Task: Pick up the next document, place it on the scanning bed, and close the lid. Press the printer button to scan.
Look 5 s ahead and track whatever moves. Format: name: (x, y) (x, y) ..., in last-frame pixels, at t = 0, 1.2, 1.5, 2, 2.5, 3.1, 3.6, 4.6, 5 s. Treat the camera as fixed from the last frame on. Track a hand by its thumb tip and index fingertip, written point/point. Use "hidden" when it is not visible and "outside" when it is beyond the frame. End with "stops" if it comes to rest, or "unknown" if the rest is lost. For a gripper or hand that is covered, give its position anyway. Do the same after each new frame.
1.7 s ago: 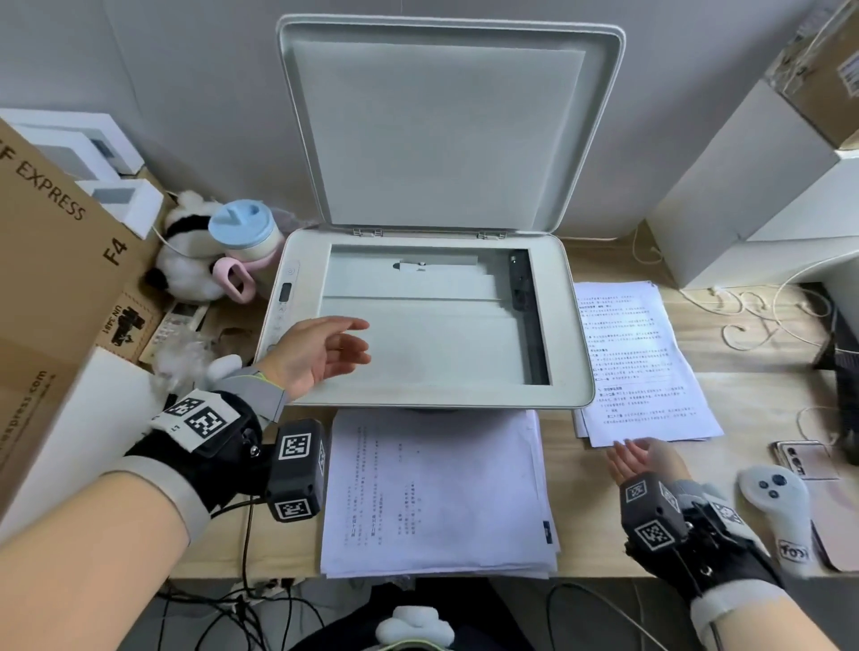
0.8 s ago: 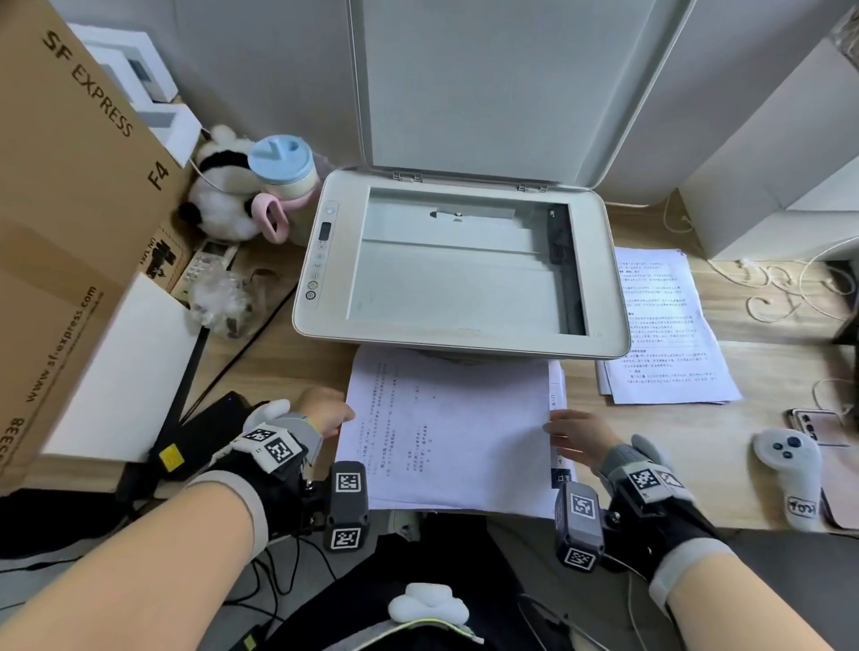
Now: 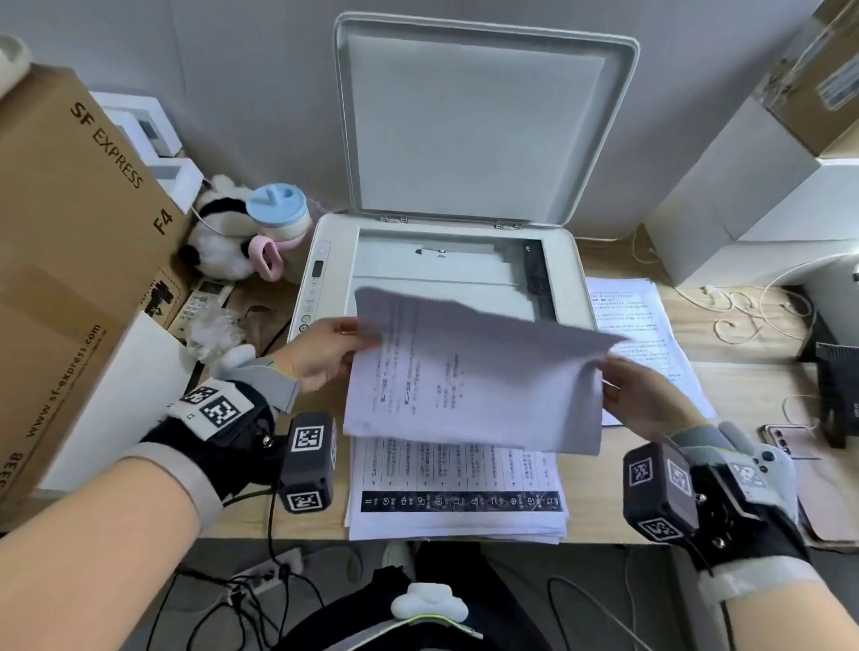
white scanner lid: (476, 123) (476, 123) (476, 123) (484, 152) (456, 282) (455, 291) stops
sheet with sparse text: (476, 373) (455, 290) stops
left hand: (377, 336)/(385, 331) (361, 274)/(352, 278) (351, 203)/(342, 214) (296, 157)/(337, 178) (340, 281)/(340, 274) (300, 282)/(304, 274) (311, 298)/(301, 305) (291, 309)/(295, 321) (291, 309)/(293, 318)
right hand: (589, 358)/(580, 355) (546, 296)/(561, 303) (587, 218)/(578, 215) (624, 162)/(610, 170) (594, 281)/(579, 286) (609, 292)/(601, 290) (594, 318)/(584, 320) (596, 359)/(592, 356) (596, 362)/(594, 360)

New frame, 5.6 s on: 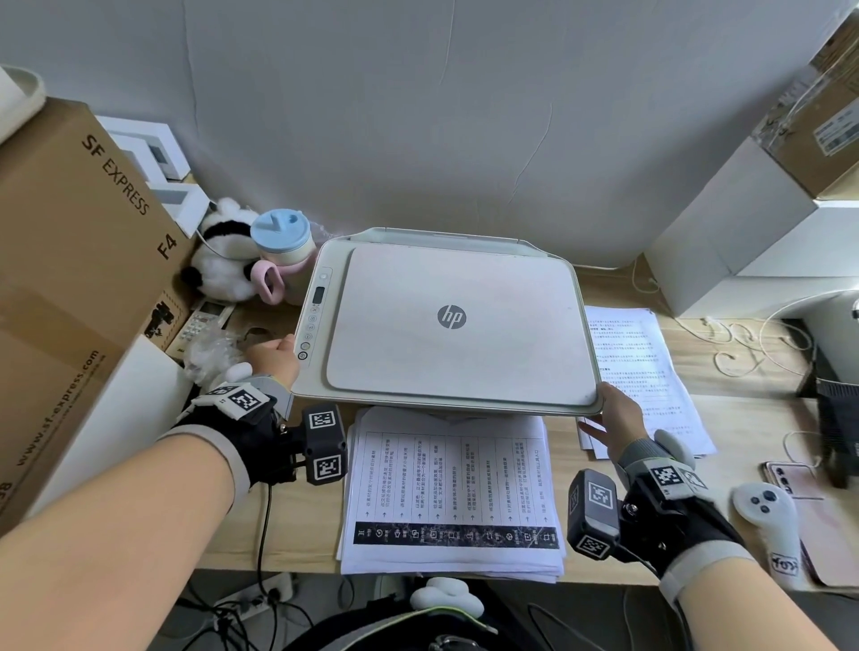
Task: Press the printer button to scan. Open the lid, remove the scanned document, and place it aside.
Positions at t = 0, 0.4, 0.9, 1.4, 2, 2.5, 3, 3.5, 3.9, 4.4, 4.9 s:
white scanner lid: (455, 321) (455, 321) (455, 321) (455, 321) (454, 319) (477, 246) (477, 162) stops
sheet with sparse text: (471, 187) (471, 187) (471, 187) (471, 187) (471, 187) (471, 187) (471, 187) (471, 187) (486, 191) (478, 268) (448, 312)
left hand: (291, 335)/(295, 346) (290, 335)/(293, 345) (291, 336)/(301, 349) (290, 336)/(298, 352) (317, 332)/(331, 328) (308, 228)/(323, 228) (357, 141)/(366, 129) (370, 198)/(366, 176) (383, 203)/(380, 180) (365, 270)/(392, 266) (362, 318)/(333, 283)
right hand: (596, 395)/(592, 396) (597, 392)/(592, 394) (598, 390)/(590, 394) (598, 390)/(588, 395) (595, 382)/(595, 362) (655, 330)/(615, 328) (598, 306)/(579, 301) (577, 291)/(560, 287) (576, 310)/(559, 308) (615, 307)/(569, 320) (549, 349)/(546, 347)

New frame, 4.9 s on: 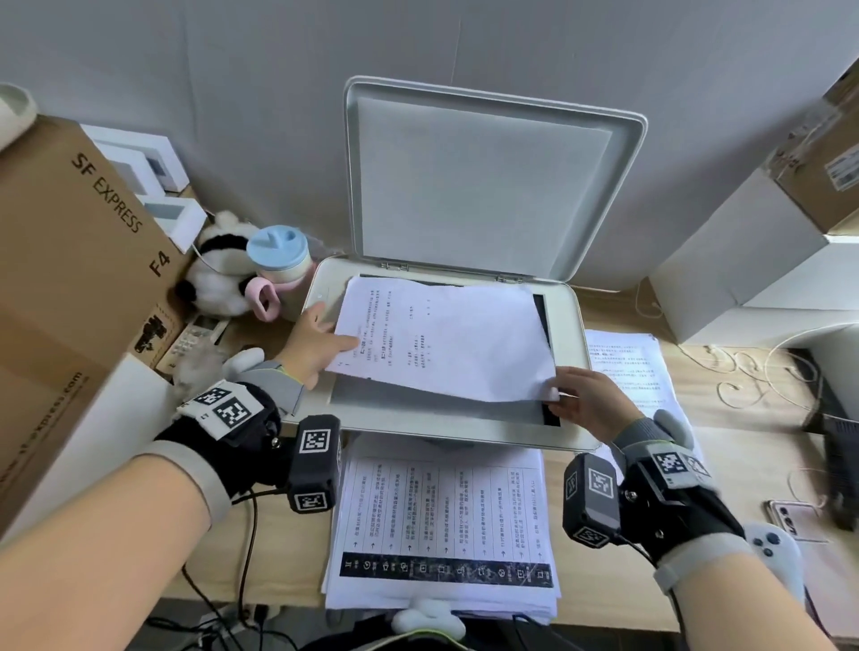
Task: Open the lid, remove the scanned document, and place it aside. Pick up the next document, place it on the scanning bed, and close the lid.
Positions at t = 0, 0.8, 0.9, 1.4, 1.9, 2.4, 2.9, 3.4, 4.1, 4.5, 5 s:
sheet with sparse text: (446, 338) (506, 387) (550, 364) (670, 415) (648, 438) stops
sheet with black stripe: (443, 521) (443, 521) (443, 521) (443, 521) (443, 521) (443, 521) (439, 521) (432, 524) (441, 488) (452, 369) (450, 354)
left hand: (357, 343)/(329, 304) (400, 345)/(413, 322) (398, 336)/(404, 315) (392, 337)/(405, 325) (396, 364)/(410, 375) (334, 483)/(341, 485) (352, 504)/(338, 493) (334, 503)/(329, 496) (353, 421)/(358, 419) (343, 342)/(342, 341) (356, 324)/(331, 337)
right hand: (549, 381)/(545, 378) (592, 394)/(580, 389) (629, 391)/(620, 383) (674, 482)/(667, 487) (640, 500)/(634, 499) (557, 515)/(545, 516) (547, 517)/(539, 520) (541, 540)/(532, 536) (562, 510)/(563, 508) (568, 390)/(564, 393) (551, 351)/(552, 362)

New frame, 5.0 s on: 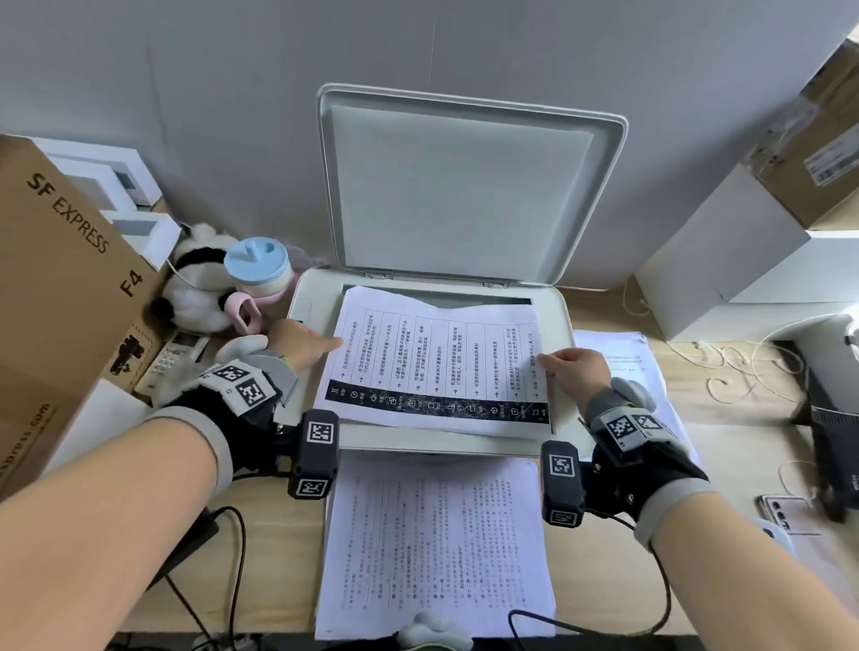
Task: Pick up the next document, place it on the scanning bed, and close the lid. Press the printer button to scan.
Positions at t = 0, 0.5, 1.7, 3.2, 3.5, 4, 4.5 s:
white scanner lid: (462, 188) (462, 188) (440, 348) stops
left hand: (340, 336)/(315, 351) (343, 309)/(319, 303) (318, 342)/(321, 340) (266, 362)/(273, 388) (259, 385)/(247, 396) (259, 395)/(261, 407) (258, 395)/(270, 399)
right hand: (539, 356)/(541, 367) (547, 323)/(549, 332) (588, 341)/(573, 350) (589, 403)/(588, 411) (589, 430)/(581, 433) (586, 445)/(574, 435) (591, 437)/(581, 435)

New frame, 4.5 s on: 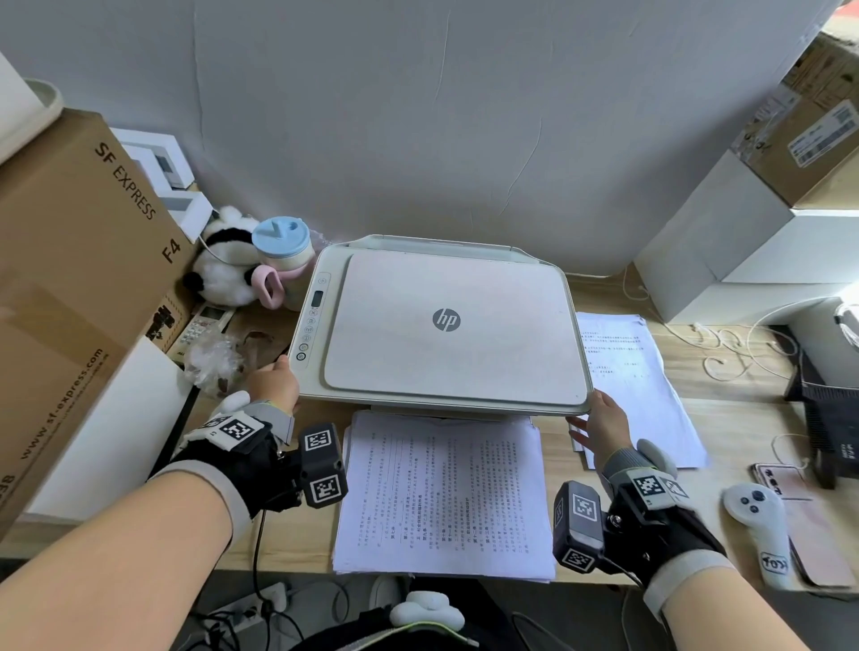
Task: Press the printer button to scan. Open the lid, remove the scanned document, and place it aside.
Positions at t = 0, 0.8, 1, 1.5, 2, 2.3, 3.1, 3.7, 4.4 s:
white scanner lid: (450, 323) (450, 323) (450, 323) (450, 323) (450, 323) (450, 324) (472, 192) (475, 157) (473, 170)
sheet with black stripe: hidden hidden hidden hidden hidden hidden (447, 238) (447, 238) (469, 327)
left hand: (282, 356)/(292, 363) (282, 354)/(290, 364) (283, 354)/(290, 364) (282, 353)/(291, 365) (274, 349)/(291, 329) (321, 338)/(334, 336) (314, 163)/(332, 161) (351, 130)/(360, 108) (349, 276)/(362, 264)
right hand: (591, 400)/(581, 396) (592, 396)/(578, 396) (593, 395)/(578, 394) (593, 395)/(578, 396) (590, 399)/(584, 382) (592, 392)/(580, 368) (604, 289)/(584, 287) (558, 263)/(551, 242) (565, 343)/(559, 334)

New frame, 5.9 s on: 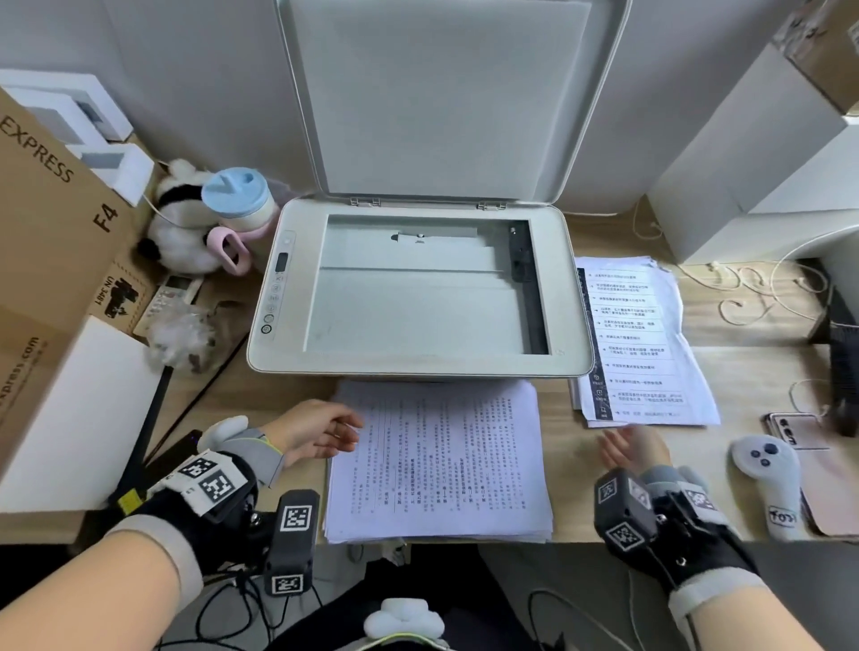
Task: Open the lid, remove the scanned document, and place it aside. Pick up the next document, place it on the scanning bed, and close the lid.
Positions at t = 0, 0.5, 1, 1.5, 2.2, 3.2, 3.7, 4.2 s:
sheet with dense text: (438, 459) (438, 459) (437, 458) (434, 456) (430, 459) (445, 384) (426, 299) (430, 286)
left hand: (352, 411)/(359, 428) (335, 447)/(336, 448) (339, 452)/(331, 456) (340, 457)/(326, 457) (334, 463)/(327, 448) (323, 366)/(328, 373) (313, 282)/(312, 286) (326, 268)/(311, 270)
right hand: (622, 430)/(612, 428) (532, 452)/(521, 455) (529, 451)/(517, 453) (536, 457)/(526, 463) (523, 466)/(510, 472) (556, 406)/(552, 410) (536, 296)/(539, 307) (529, 274)/(540, 289)

